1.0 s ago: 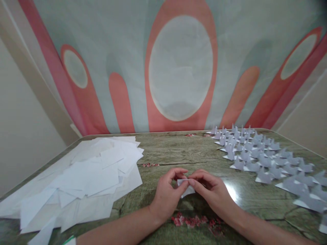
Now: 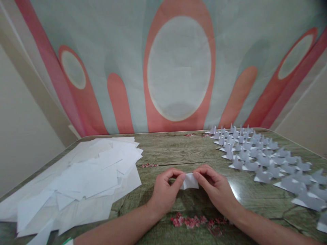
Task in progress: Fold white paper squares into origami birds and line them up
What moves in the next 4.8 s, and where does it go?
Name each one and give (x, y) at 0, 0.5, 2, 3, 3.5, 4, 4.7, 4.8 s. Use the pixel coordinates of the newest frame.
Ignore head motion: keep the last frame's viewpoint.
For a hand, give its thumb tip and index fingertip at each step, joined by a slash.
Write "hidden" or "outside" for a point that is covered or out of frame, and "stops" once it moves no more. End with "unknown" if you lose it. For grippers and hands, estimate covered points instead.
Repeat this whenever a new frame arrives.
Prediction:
folded white paper square: (189, 181) (188, 184) (187, 181) (184, 176) (188, 171) (189, 173) stops
left hand: (185, 176)/(186, 180) (186, 180)/(187, 183) (184, 175)/(185, 180) (180, 170)/(181, 174) (181, 174)/(183, 167) (183, 176)/(185, 170) (181, 174)/(182, 173) (181, 174)/(182, 174)
right hand: (196, 175)/(195, 180) (192, 179)/(191, 183) (188, 180)/(193, 188) (191, 179)/(192, 184) (196, 172)/(196, 177) (195, 175)/(195, 178) (199, 177)/(194, 175) (199, 177)/(193, 174)

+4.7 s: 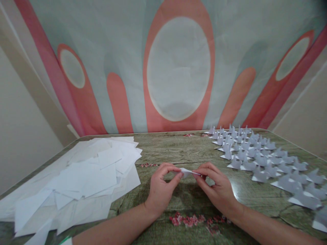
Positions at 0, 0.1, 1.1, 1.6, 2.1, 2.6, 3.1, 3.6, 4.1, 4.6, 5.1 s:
folded white paper square: (187, 173) (186, 173) (187, 178) (188, 178) (189, 181) (186, 189) (187, 191) (189, 191) (187, 192) (190, 191) (192, 194)
left hand: (180, 174)/(180, 173) (180, 174)/(181, 174) (183, 177)/(182, 177) (185, 179)/(184, 179) (186, 179)/(187, 180) (183, 176)/(185, 177) (186, 178)/(188, 182) (187, 180)/(188, 181) (187, 181)/(188, 185) (189, 183)/(187, 178) (190, 185)/(185, 175)
right hand: (197, 176)/(193, 175) (198, 176)/(192, 174) (195, 181)/(189, 178) (194, 181)/(189, 179) (192, 178)/(187, 178) (190, 181)/(186, 184) (191, 182)/(187, 186) (191, 182)/(187, 186) (190, 184)/(189, 191) (190, 181)/(188, 186) (191, 185)/(188, 189)

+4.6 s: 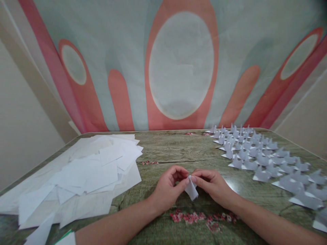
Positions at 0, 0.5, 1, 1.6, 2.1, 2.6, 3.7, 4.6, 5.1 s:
folded white paper square: (191, 189) (192, 191) (193, 187) (192, 186) (192, 186) (192, 184) (190, 183) (188, 177) (186, 172)
left hand: (190, 181)/(188, 176) (191, 183)/(186, 173) (192, 182)/(190, 178) (193, 184)/(189, 176) (194, 181)/(193, 178) (192, 180)/(193, 185) (191, 180)/(191, 185) (187, 173)/(184, 176) (184, 171)/(180, 172)
right hand: (191, 179)/(189, 184) (192, 182)/(189, 186) (192, 177)/(190, 183) (191, 179)/(190, 183) (192, 180)/(189, 182) (192, 178)/(189, 182) (191, 177)/(188, 180) (186, 184)/(192, 190) (190, 176)/(190, 179)

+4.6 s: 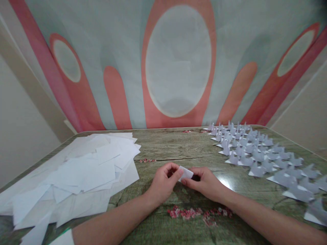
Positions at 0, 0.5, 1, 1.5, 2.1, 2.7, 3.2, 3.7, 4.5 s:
left hand: (184, 170)/(181, 174) (181, 168)/(177, 169) (183, 173)/(182, 178) (182, 170)/(181, 173) (183, 175)/(184, 178) (180, 176)/(183, 179) (182, 179)/(188, 180) (185, 183)/(188, 183) (183, 173)/(182, 177)
right hand: (183, 181)/(188, 186) (187, 173)/(187, 176) (187, 175)/(191, 181) (191, 171)/(192, 175) (191, 176)/(188, 176) (192, 178)/(187, 177) (194, 178)/(187, 177) (193, 179)/(187, 178) (188, 176)/(188, 177)

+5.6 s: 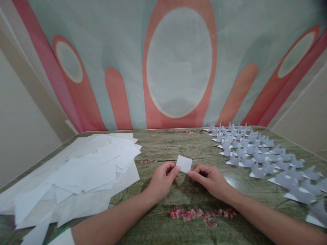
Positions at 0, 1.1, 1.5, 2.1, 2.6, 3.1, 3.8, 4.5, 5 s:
folded white paper square: (184, 165) (187, 178) (187, 178) (187, 173) (185, 177) stops
left hand: (180, 168)/(179, 175) (183, 173)/(182, 177) (182, 171)/(182, 177) (186, 182)/(187, 178) (186, 188)/(184, 185) (185, 187)/(185, 185) (184, 183)/(184, 184) (185, 182)/(184, 183) (183, 179)/(184, 181)
right hand: (190, 173)/(195, 182) (191, 174)/(192, 180) (192, 172)/(192, 179) (194, 177)/(193, 179) (190, 185)/(190, 183) (194, 175)/(190, 177) (191, 176)/(189, 178) (189, 177)/(188, 177) (192, 176)/(189, 178)

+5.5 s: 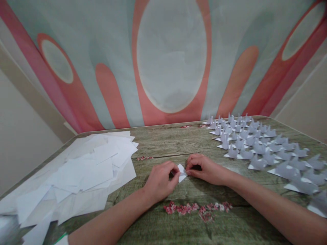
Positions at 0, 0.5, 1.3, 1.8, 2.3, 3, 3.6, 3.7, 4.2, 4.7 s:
left hand: (178, 174)/(179, 175) (177, 175)/(183, 174) (177, 178)/(178, 177) (175, 180)/(177, 177) (175, 182)/(177, 178) (176, 184)/(177, 181) (174, 185)/(179, 176) (174, 186)/(180, 175) (174, 186)/(180, 176) (170, 187)/(179, 176)

